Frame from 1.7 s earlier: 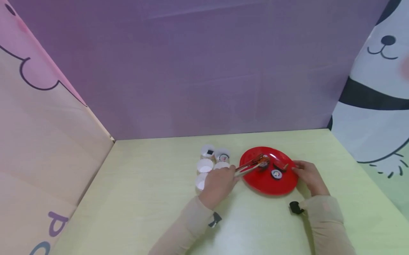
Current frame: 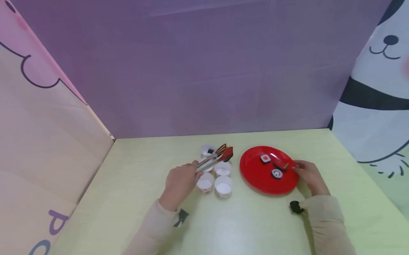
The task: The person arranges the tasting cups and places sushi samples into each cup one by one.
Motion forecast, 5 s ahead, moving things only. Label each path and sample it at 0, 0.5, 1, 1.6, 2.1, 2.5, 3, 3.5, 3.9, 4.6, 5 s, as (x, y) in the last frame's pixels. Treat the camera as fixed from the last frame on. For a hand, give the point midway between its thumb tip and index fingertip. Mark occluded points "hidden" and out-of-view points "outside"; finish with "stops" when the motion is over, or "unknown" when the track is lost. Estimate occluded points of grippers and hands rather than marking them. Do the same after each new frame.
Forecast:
metal tongs: (213, 159) (202, 160) (196, 163) (192, 165) (192, 166) (192, 167) (192, 169) (193, 169) (193, 169) stops
orange-topped oval sushi: (227, 153) (216, 154) (212, 155) (208, 159) (207, 160) (206, 163) (208, 164) stops
left hand: (200, 172) (189, 173) (184, 176) (179, 179) (178, 180) (178, 180) (181, 181) stops

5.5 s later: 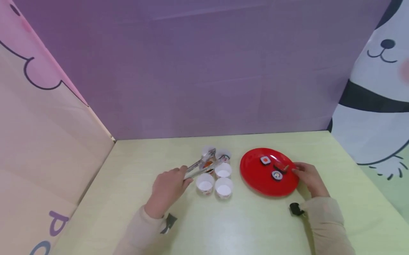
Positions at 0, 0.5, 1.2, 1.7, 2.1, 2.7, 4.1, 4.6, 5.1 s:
metal tongs: (202, 166) (218, 171) (237, 176) (249, 177) (258, 179) (260, 177) (261, 178) (258, 177) (251, 175)
round maki sushi roll: (277, 175) (277, 175) (277, 175) (277, 175) (277, 175) (277, 175) (275, 174) (273, 171) (266, 168)
left hand: (190, 177) (206, 181) (226, 184) (236, 185) (244, 186) (246, 186) (248, 186) (244, 185) (238, 184)

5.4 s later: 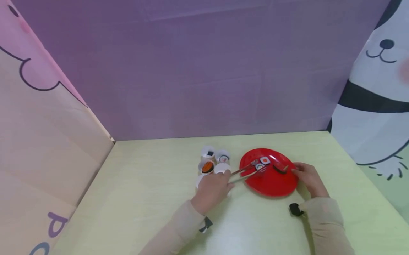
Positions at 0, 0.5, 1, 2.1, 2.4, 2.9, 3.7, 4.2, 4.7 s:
metal tongs: (243, 174) (234, 171) (226, 169) (212, 170) (209, 171) stops
round maki sushi roll: (260, 167) (252, 165) (242, 164) (229, 163) (226, 164) (225, 165) stops
left hand: (231, 183) (223, 180) (214, 180) (199, 179) stops

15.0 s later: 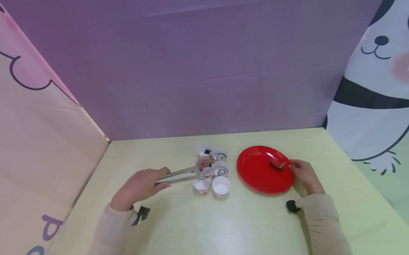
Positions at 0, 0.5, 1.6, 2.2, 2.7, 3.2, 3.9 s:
metal tongs: (183, 176) (180, 180) (181, 185) (182, 185) (185, 183) (201, 181) hidden
square sushi roll with red center: (206, 171) (205, 176) (204, 185) (204, 189) stops
left hand: (171, 181) (169, 186) (170, 191) (171, 192) (173, 189) (187, 186) unknown

